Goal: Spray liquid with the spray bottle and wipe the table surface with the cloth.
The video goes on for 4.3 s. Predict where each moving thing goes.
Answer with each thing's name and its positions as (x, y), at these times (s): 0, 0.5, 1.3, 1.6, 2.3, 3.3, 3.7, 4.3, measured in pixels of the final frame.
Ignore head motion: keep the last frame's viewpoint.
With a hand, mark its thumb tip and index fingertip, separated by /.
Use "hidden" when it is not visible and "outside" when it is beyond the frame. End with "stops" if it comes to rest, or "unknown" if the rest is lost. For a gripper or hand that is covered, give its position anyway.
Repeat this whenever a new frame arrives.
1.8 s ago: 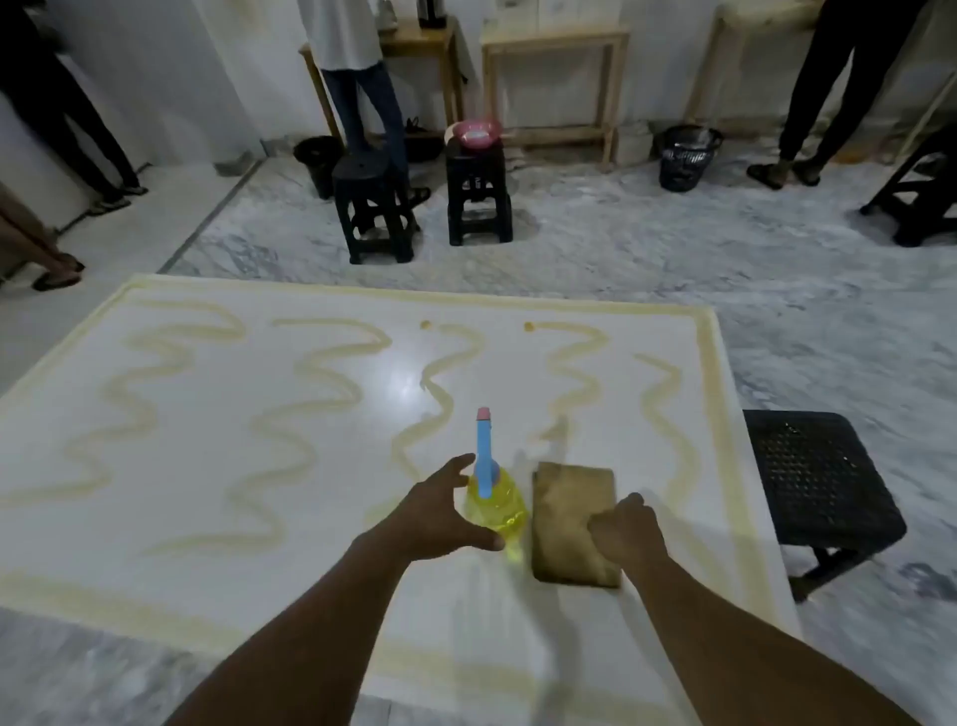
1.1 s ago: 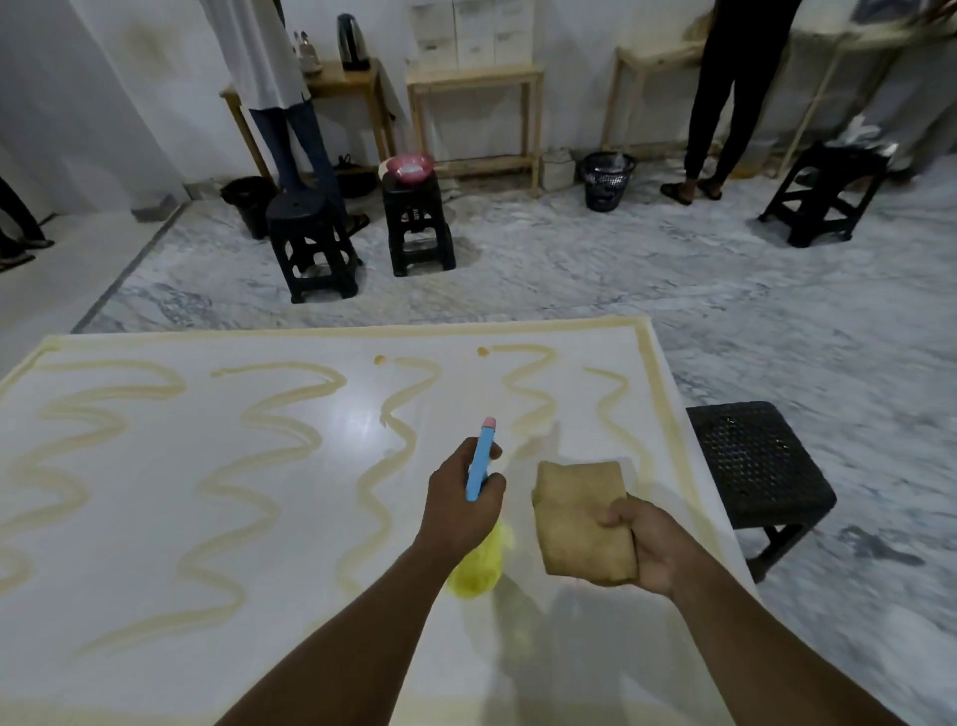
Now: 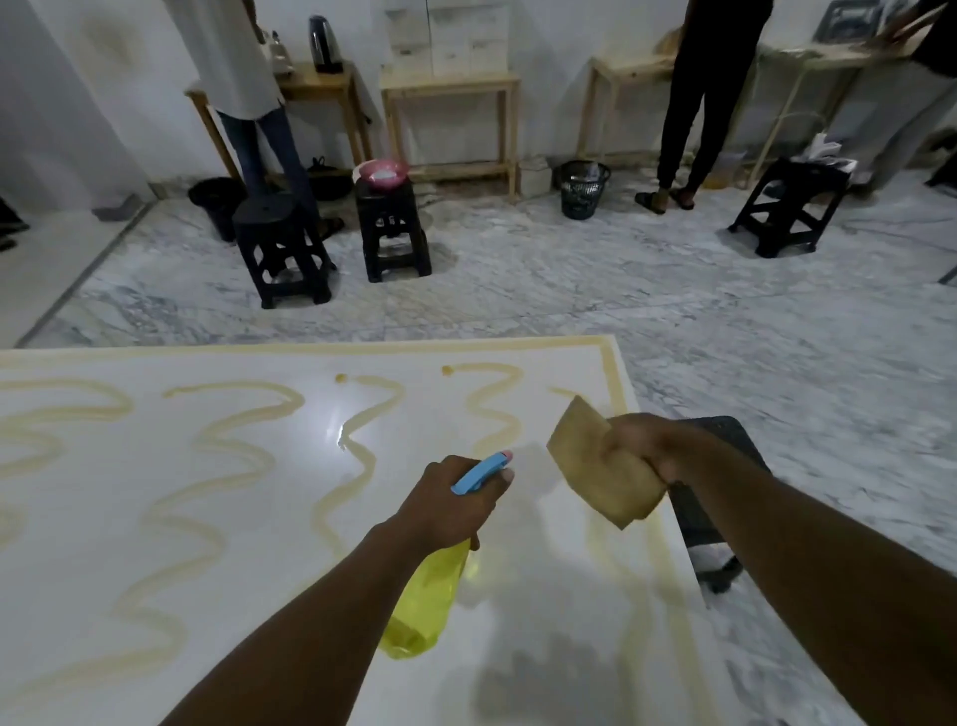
yellow spray bottle with blue nozzle: (441, 561) (472, 516) (449, 704) outside (393, 552) (313, 661) (271, 652) (303, 508)
folded tan cloth: (604, 464) (552, 379) (603, 609) (614, 700) (560, 405) (499, 559) (491, 589) (448, 377)
left hand: (510, 468)/(503, 489) (503, 430)/(501, 442) (521, 579)/(528, 573) (508, 642)/(513, 618) (451, 451)/(459, 447) (380, 535)/(386, 536) (345, 521)/(348, 522) (344, 426)/(346, 453)
right hand: (606, 448)/(594, 449) (548, 403)/(527, 384) (592, 653)/(566, 602) outside/(574, 692) (553, 402)/(547, 405) (491, 617)/(471, 585) (485, 562)/(485, 573) (440, 405)/(433, 393)

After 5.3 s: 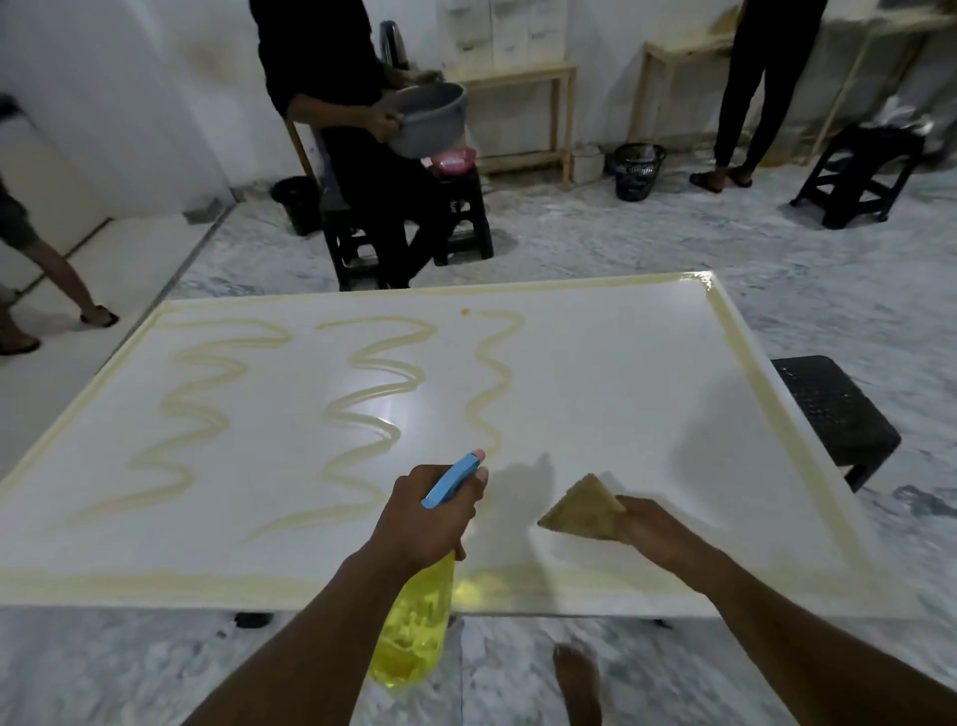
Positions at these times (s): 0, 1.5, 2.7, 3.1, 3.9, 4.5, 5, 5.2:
yellow spray bottle with blue nozzle: (428, 581) (347, 509) (330, 390) (314, 424) (143, 556) (232, 413) (190, 501) (122, 580)
folded tan cloth: (585, 510) (495, 427) (464, 300) (462, 367) (371, 489) (400, 309) (393, 413) (375, 491)
left hand: (486, 467)/(490, 470) (397, 423)/(396, 446) (371, 335)/(375, 344) (362, 361)/(366, 369) (223, 445)/(228, 438) (280, 352)/(284, 362) (251, 419)/(258, 432) (200, 478)/(210, 494)
right hand: (609, 519)/(591, 520) (482, 455)/(470, 432) (460, 314)/(452, 309) (457, 393)/(443, 372) (365, 465)/(375, 472) (406, 316)/(400, 314) (379, 441)/(377, 433) (360, 528)/(355, 508)

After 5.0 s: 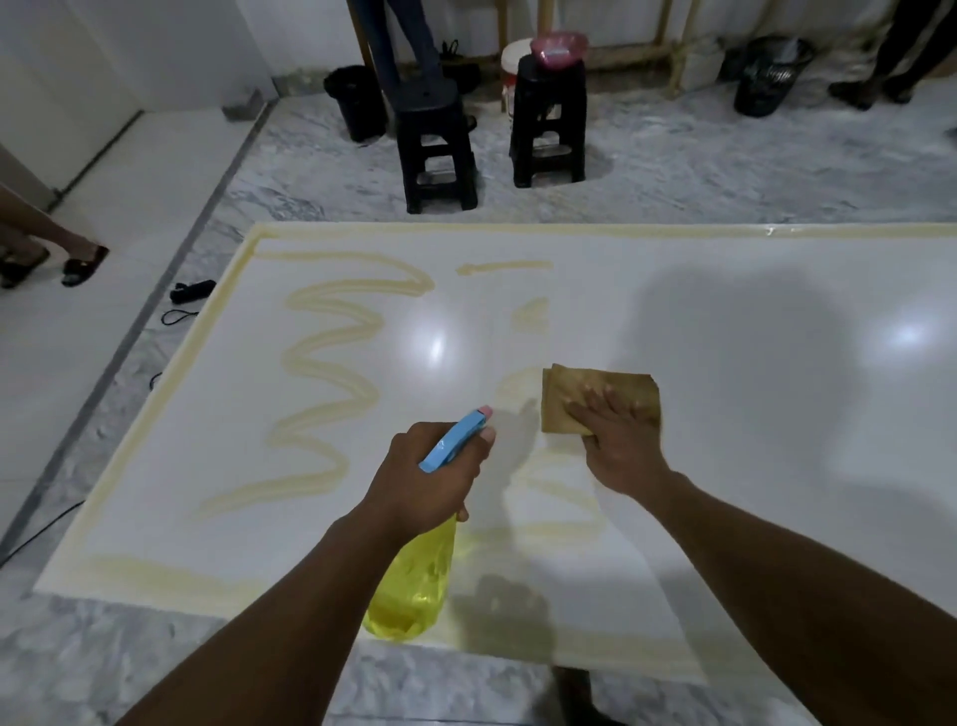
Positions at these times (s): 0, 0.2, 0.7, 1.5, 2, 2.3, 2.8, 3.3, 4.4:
yellow spray bottle with blue nozzle: (425, 543) (371, 670) (293, 630) (340, 401) (244, 600) (170, 665) (256, 408) (274, 374) (90, 558)
folded tan cloth: (600, 401) (600, 509) (581, 523) (543, 280) (527, 493) (505, 550) (498, 277) (483, 264) (419, 505)
left hand: (488, 427)/(495, 444) (456, 525)/(463, 544) (396, 481)/(407, 489) (401, 327)/(406, 332) (338, 481)/(350, 488) (270, 525)/(284, 535) (328, 319)/(331, 337) (334, 304)/(336, 323) (180, 438)/(197, 435)
right hand: (588, 439)/(570, 421) (589, 559)/(564, 523) (573, 511)/(580, 517) (536, 307)/(522, 283) (520, 532)/(501, 482) (501, 582)/(482, 569) (471, 264)/(489, 284) (477, 292)/(461, 272) (413, 486)/(425, 485)

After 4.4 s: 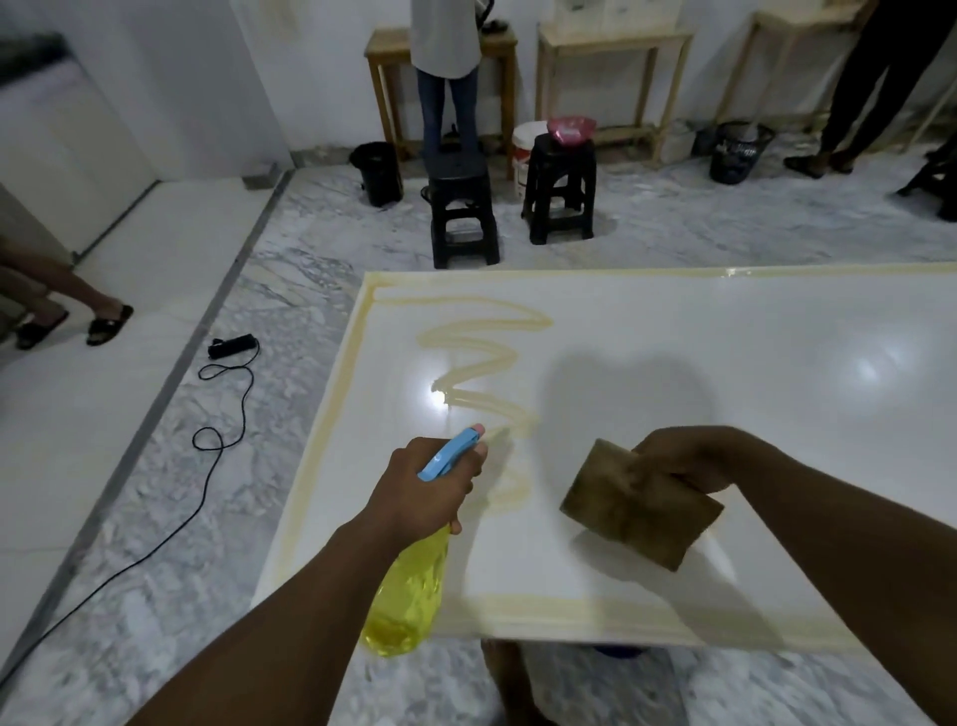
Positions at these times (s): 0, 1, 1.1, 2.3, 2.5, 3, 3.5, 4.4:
yellow spray bottle with blue nozzle: (420, 554) (369, 457) (358, 495) (314, 387) (317, 397) (247, 544) (187, 562) (259, 413)
folded tan cloth: (640, 504) (530, 366) (532, 409) (468, 251) (482, 297) (477, 459) (443, 503) (433, 317)
left hand: (483, 442)/(492, 440) (421, 379)/(430, 387) (414, 408)/(422, 411) (361, 325)/(371, 317) (364, 337)/(371, 333) (326, 447)/(331, 458) (277, 456)/(280, 475) (311, 351)/(319, 358)
right hand: (639, 486)/(633, 489) (529, 395)/(510, 373) (531, 437)/(510, 408) (485, 255)/(473, 255) (476, 319)/(467, 311) (477, 527)/(456, 482) (457, 475)/(447, 488) (429, 336)/(417, 322)

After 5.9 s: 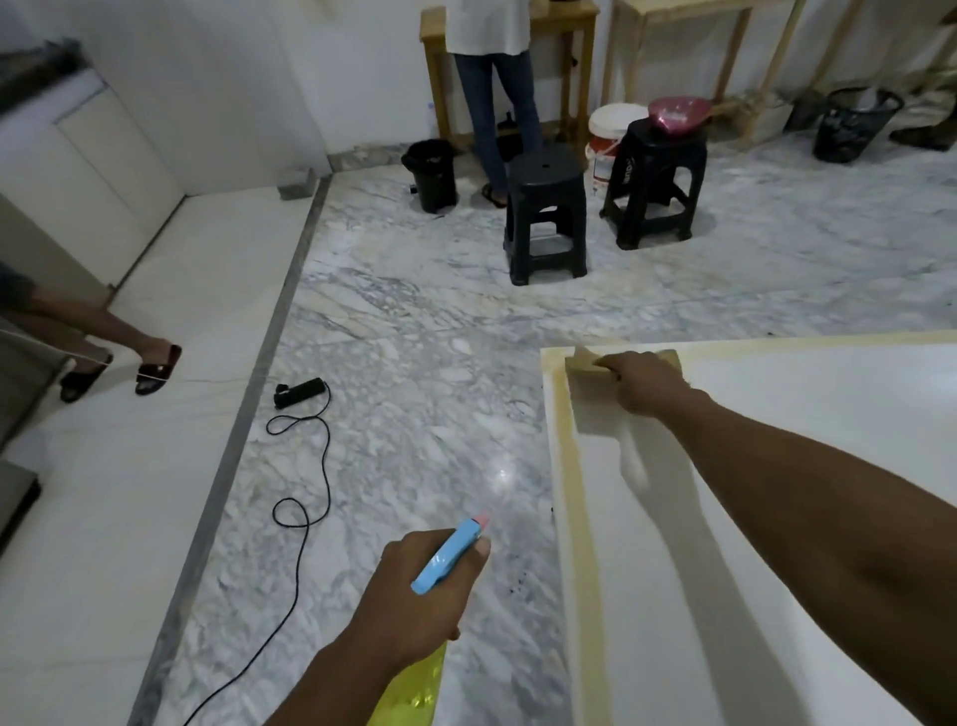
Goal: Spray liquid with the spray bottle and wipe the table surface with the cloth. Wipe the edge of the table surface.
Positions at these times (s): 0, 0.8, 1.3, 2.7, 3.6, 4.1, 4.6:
yellow spray bottle with blue nozzle: (417, 663) outside outside (457, 576) (388, 487) (410, 492) (401, 532)
folded tan cloth: (616, 364) (673, 657) outside (666, 485) (557, 371) (566, 375) (570, 403)
left hand: (478, 540)/(464, 569) outside outside (602, 492)/(540, 528) (472, 428)/(439, 452) (488, 447)/(460, 465) (484, 481)/(454, 500)
right hand: (626, 387)/(597, 370) (662, 711)/(633, 656) outside (702, 459)/(668, 445) (533, 369)/(560, 352) (528, 368)/(549, 338) (537, 401)/(553, 368)

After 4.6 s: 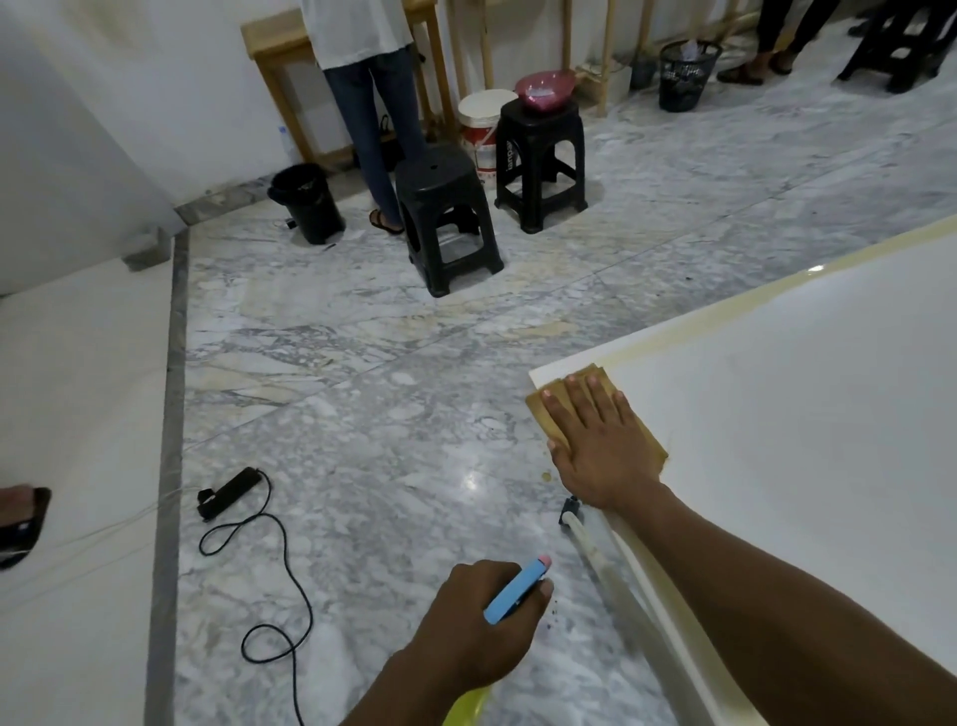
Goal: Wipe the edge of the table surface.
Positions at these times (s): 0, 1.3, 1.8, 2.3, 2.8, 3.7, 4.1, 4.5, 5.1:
yellow spray bottle with blue nozzle: (470, 695) outside outside outside (385, 641) outside outside outside outside
folded tan cloth: (594, 427) outside hidden (683, 667) (565, 393) (722, 677) outside outside outside
left hand: (550, 575)/(515, 611) outside outside (605, 678)/outside (460, 530)/(429, 569) outside outside outside outside
right hand: (556, 437)/(557, 390) outside unknown

